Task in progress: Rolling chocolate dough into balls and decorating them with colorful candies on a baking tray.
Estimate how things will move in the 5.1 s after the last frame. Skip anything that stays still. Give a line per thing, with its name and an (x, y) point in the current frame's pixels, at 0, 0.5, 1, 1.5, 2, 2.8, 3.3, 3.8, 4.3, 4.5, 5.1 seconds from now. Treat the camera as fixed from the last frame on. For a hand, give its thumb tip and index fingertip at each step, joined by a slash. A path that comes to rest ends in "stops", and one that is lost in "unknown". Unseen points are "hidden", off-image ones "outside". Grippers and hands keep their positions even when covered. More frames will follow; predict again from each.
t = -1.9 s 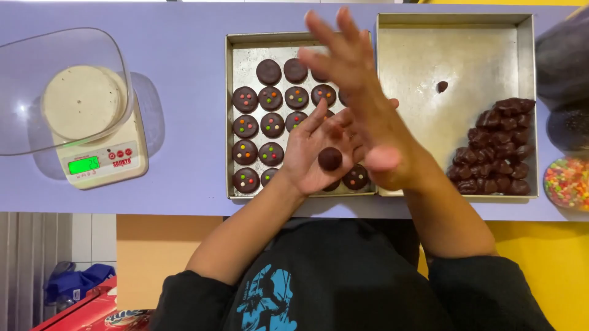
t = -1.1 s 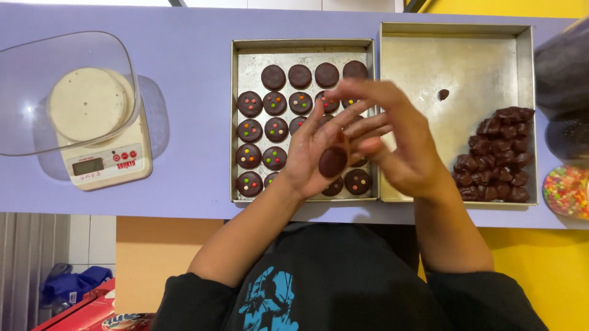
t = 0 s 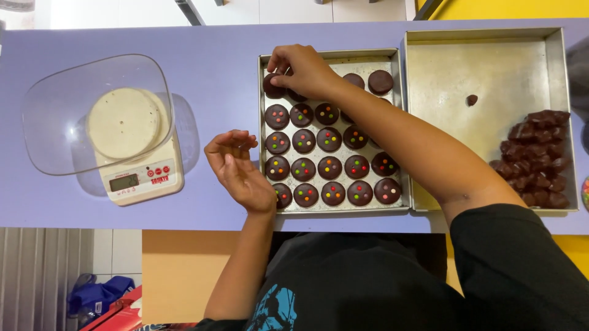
clear plastic jar of colorful candies: (585, 193) (585, 193) (585, 193) (585, 193) (585, 193) (585, 193) (585, 193) outside outside outside (417, 196)
translucent plastic jar lid: hidden hidden hidden hidden hidden hidden hidden outside outside outside (452, 196)
left hand: (229, 157)/(231, 138) (236, 152)/(241, 137) (277, 140)/(286, 128) (343, 91)/(348, 76) (324, 87)/(324, 86) (282, 86)/(286, 89) (282, 104)/(290, 87) (321, 148)/(347, 119) (363, 200)/(401, 180) (426, 217)/(438, 179) (400, 149)/(424, 163)
right hand: (271, 82)/(271, 74) (302, 67)/(276, 68) (393, 68)/(357, 67) (405, 82)/(376, 77) (357, 86)/(343, 83) (339, 79)/(318, 74) (325, 92)/(301, 80) outside outside outside (427, 241)/(443, 166)

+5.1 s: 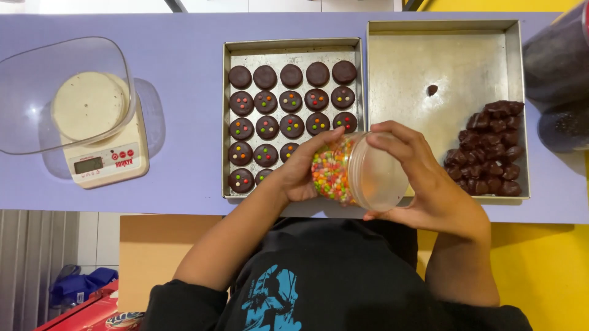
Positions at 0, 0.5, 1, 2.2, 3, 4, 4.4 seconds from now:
clear plastic jar of colorful candies: (345, 169) (350, 127) (353, 122) (368, 122) (366, 124) (376, 127) (374, 152)
translucent plastic jar lid: (382, 171) (468, 143) (471, 140) (469, 146) (466, 145) (416, 116) (410, 144)
left hand: (343, 129)/(369, 144) (336, 100)/(344, 109) (348, 93)/(345, 105) (368, 90)/(360, 100) (370, 93)/(362, 98) (366, 87)/(396, 106) (375, 106)/(405, 124)
right hand: (363, 217)/(370, 140) (431, 195)/(492, 99) (438, 187)/(492, 101) (440, 191)/(481, 109) (438, 190)/(480, 108) (385, 163)/(415, 77) (378, 189)/(377, 116)

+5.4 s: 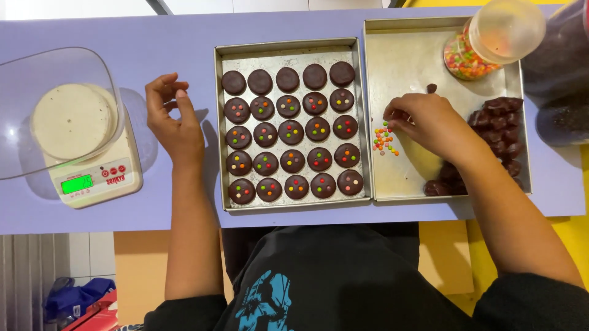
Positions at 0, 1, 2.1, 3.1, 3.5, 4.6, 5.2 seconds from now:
small red candy: hidden hidden hidden (355, 71) (351, 72) (342, 77) (342, 77)
left hand: (180, 91)/(176, 78) (179, 101)/(182, 87) (183, 100)/(189, 89) (186, 103)/(195, 93) (185, 103)/(195, 93) (189, 100)/(198, 94) (188, 106)/(199, 96)
right hand: (392, 124)/(389, 119) (343, 62)/(346, 59) (397, 128)/(395, 129) (355, 73)/(358, 72) (343, 71)/(353, 74) (387, 126)/(388, 124) (354, 69)/(355, 68)

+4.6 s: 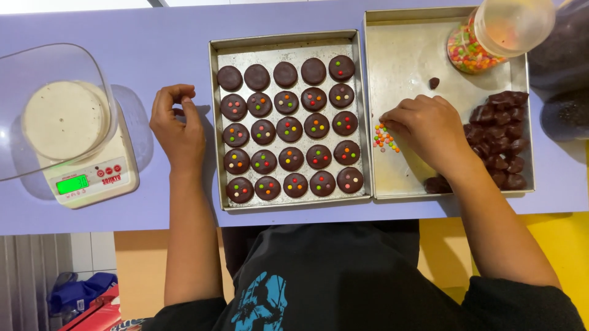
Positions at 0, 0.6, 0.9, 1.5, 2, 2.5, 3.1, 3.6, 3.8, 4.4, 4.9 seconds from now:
small orange candy: hidden hidden hidden hidden hidden (330, 61) (313, 65) stops
right hand: (387, 124)/(388, 122) (354, 65)/(354, 64) (349, 63)/(349, 62) (381, 67)/(363, 62) (387, 128)/(387, 123) (331, 64)/(333, 62) (325, 64)/(314, 65) (384, 132)/(381, 126) (381, 133)/(379, 125) (381, 132)/(380, 122) (397, 111)/(395, 105)

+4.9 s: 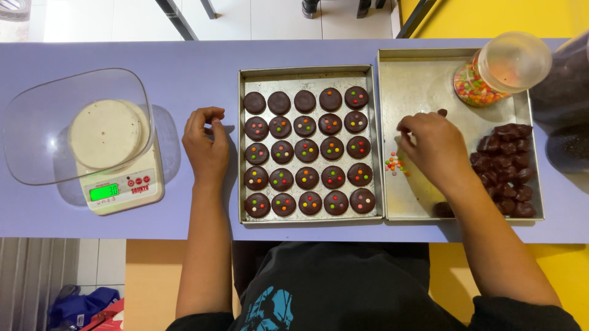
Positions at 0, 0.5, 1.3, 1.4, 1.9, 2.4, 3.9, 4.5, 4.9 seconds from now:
small yellow candy: (399, 131) (360, 98) (338, 99) (338, 100) hidden hidden hidden hidden hidden
left hand: (214, 121)/(223, 115) (214, 121)/(222, 116) (226, 111)/(234, 106) (228, 99)/(235, 93) (230, 96)/(236, 85) (243, 97)/(248, 87) (240, 91)/(245, 82) stops
right hand: (406, 137)/(404, 132) (365, 103)/(362, 98) (344, 103)/(339, 97) (343, 104)/(338, 98) (341, 106)/(337, 102) (339, 103)/(335, 104) (339, 107)/(335, 106) (337, 112)/(332, 110) (335, 113)/(332, 112)

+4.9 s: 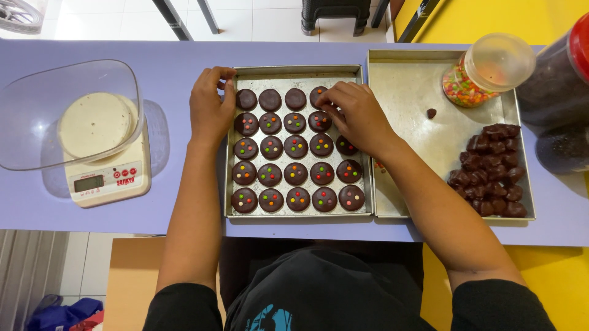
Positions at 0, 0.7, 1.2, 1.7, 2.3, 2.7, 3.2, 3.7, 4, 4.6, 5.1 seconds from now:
right hand: (324, 107)/(319, 106) (322, 109)/(318, 106) (322, 107)/(318, 104) (317, 91)/(310, 91) (322, 94)/(319, 95) (319, 95)/(317, 98) (323, 97)/(316, 100) (394, 127)/(393, 125) (389, 149)/(389, 153) (388, 147)/(393, 151) (370, 89)/(376, 89)

